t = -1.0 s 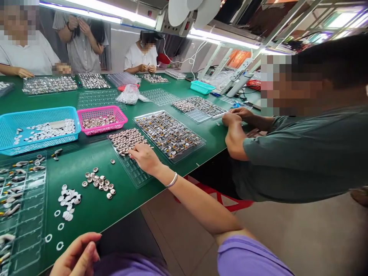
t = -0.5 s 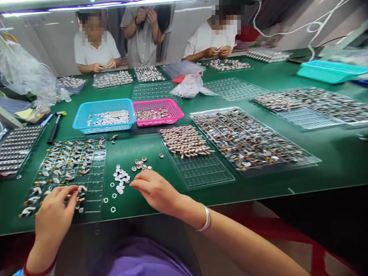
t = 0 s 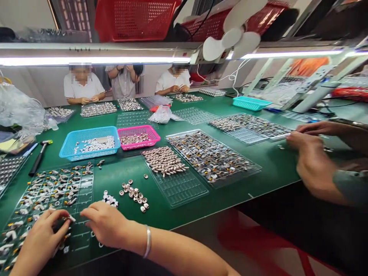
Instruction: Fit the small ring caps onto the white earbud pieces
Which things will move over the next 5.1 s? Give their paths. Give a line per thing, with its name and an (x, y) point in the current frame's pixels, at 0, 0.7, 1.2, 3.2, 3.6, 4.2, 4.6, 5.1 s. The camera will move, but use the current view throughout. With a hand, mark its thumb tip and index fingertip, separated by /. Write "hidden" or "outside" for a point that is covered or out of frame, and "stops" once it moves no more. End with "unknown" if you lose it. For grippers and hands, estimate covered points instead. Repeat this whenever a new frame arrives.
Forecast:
white earbud piece: (71, 219) (108, 219) (127, 232) (138, 248) (139, 252) (144, 251) (146, 252) (149, 252)
left hand: (71, 219)/(70, 218) (106, 231)/(103, 216) (122, 242)/(119, 227) unknown
right hand: (85, 225)/(81, 220) (105, 243)/(108, 231) (130, 247)/(130, 242) (136, 255)/(136, 254) (136, 258)/(138, 255) (144, 252)/(145, 255) (144, 255)/(144, 260) (146, 250)/(145, 257)

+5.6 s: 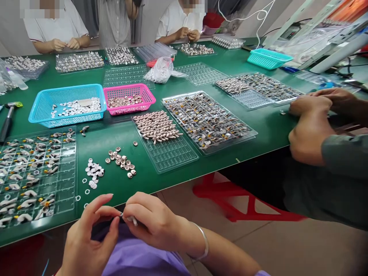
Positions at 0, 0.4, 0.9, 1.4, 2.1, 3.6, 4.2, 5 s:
white earbud piece: (130, 219) (130, 223) (129, 223) (126, 220) (130, 223) hidden hidden (126, 227)
left hand: (113, 218)/(110, 196) (113, 218)/(115, 198) (113, 219)/(114, 200) (113, 217)/(110, 199) (115, 223)/(111, 199) (116, 223)/(123, 200) (118, 224)/(126, 200) (120, 226)/(124, 202)
right hand: (127, 218)/(126, 225) (127, 218)/(124, 225) (126, 221)/(123, 228) (126, 222)/(124, 227) (127, 225)/(125, 228) (134, 231)/(126, 242) (137, 234)/(129, 244) (139, 232)/(132, 245)

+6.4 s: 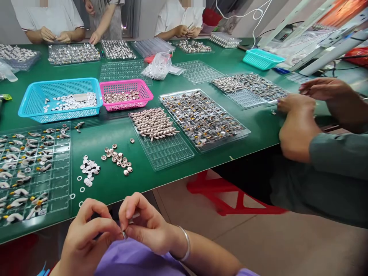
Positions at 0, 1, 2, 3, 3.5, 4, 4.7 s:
white earbud piece: (126, 231) (127, 230) (128, 220) (126, 204) (128, 201) (128, 200) (121, 211)
small white ring: hidden hidden hidden (90, 176) (95, 177) (99, 177) (105, 198)
left hand: (112, 226)/(119, 235) (112, 228)/(121, 240) (102, 230)/(113, 223) (92, 183)/(93, 181) (98, 175)/(98, 176) (98, 181)/(101, 178) (106, 202)/(105, 195)
right hand: (126, 237)/(131, 219) (128, 239)/(132, 227) (126, 228)/(129, 218) (122, 208)/(125, 209) (123, 204)/(126, 206) (123, 203)/(127, 204) (118, 217)/(122, 219)

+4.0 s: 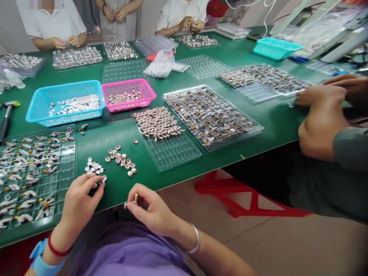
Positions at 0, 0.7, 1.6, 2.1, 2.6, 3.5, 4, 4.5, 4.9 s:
white earbud piece: (132, 202) (125, 213) (127, 216) (127, 217) (125, 206) (124, 208) (125, 211) (127, 210) (139, 196)
small white ring: (103, 179) (109, 200) (112, 205) (113, 208) (118, 211) (118, 212) (118, 216) (123, 211) (132, 198)
left hand: (102, 183)/(105, 179) (110, 204)/(109, 197) (115, 210)/(112, 201) (118, 211)/(115, 203) (118, 214)/(119, 209) (115, 216)/(116, 209) (110, 224)/(113, 217) (118, 212)/(109, 197) (128, 198)/(126, 187)
right hand: (127, 205)/(131, 206) (122, 220)/(126, 222) (124, 222)/(126, 225) (126, 221)/(126, 223) (122, 210)/(125, 211) (121, 213)/(125, 214) (114, 218)/(123, 212) (123, 216)/(124, 210) (137, 200)/(136, 202)

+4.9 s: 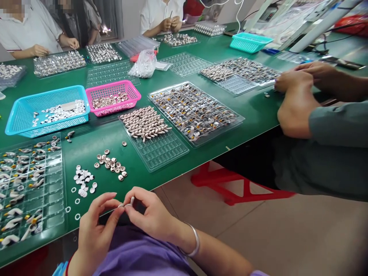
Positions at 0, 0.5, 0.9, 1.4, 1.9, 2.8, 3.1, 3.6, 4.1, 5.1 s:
white earbud piece: (128, 203) (138, 192) (137, 192) (136, 193) (136, 197) (123, 205) (124, 206) (125, 205) (125, 207) (125, 210)
small white ring: (122, 205) (131, 195) (129, 195) (129, 196) (127, 200) hidden hidden hidden hidden hidden
round metallic cap: hidden (113, 160) (111, 161) (114, 164) (120, 178) (116, 209) stops
left hand: (118, 206)/(115, 195) (112, 163)/(116, 162) (108, 163)/(109, 163) (111, 165)/(114, 162) (116, 184)/(121, 179) (118, 214)/(116, 207) (117, 215)/(117, 208) (112, 219)/(118, 216) (112, 220)/(118, 217) (114, 216)/(116, 211)
right hand: (127, 207)/(126, 209) (134, 193)/(136, 198) (132, 194)/(135, 197) (132, 194)/(134, 197) (131, 201)/(132, 203) (122, 208)/(126, 212) (123, 210)/(126, 214) (117, 217)/(121, 208) (113, 223)/(123, 211) (124, 212)/(124, 218)

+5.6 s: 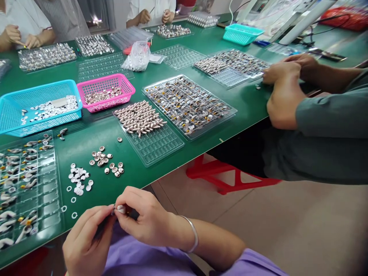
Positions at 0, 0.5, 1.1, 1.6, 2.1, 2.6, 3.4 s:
white earbud piece: (120, 209) (122, 201) (119, 203) (119, 205) (119, 204) (120, 204) (115, 212)
round metallic cap: (114, 210) (113, 208) (113, 205) (111, 208) (113, 207) (111, 211) (108, 218)
right hand: (120, 211)/(121, 217) (115, 214)/(117, 209) (117, 209)/(116, 210) (117, 208)/(119, 212) (116, 210)/(120, 213) (110, 222)/(114, 214) (110, 221)/(110, 219)

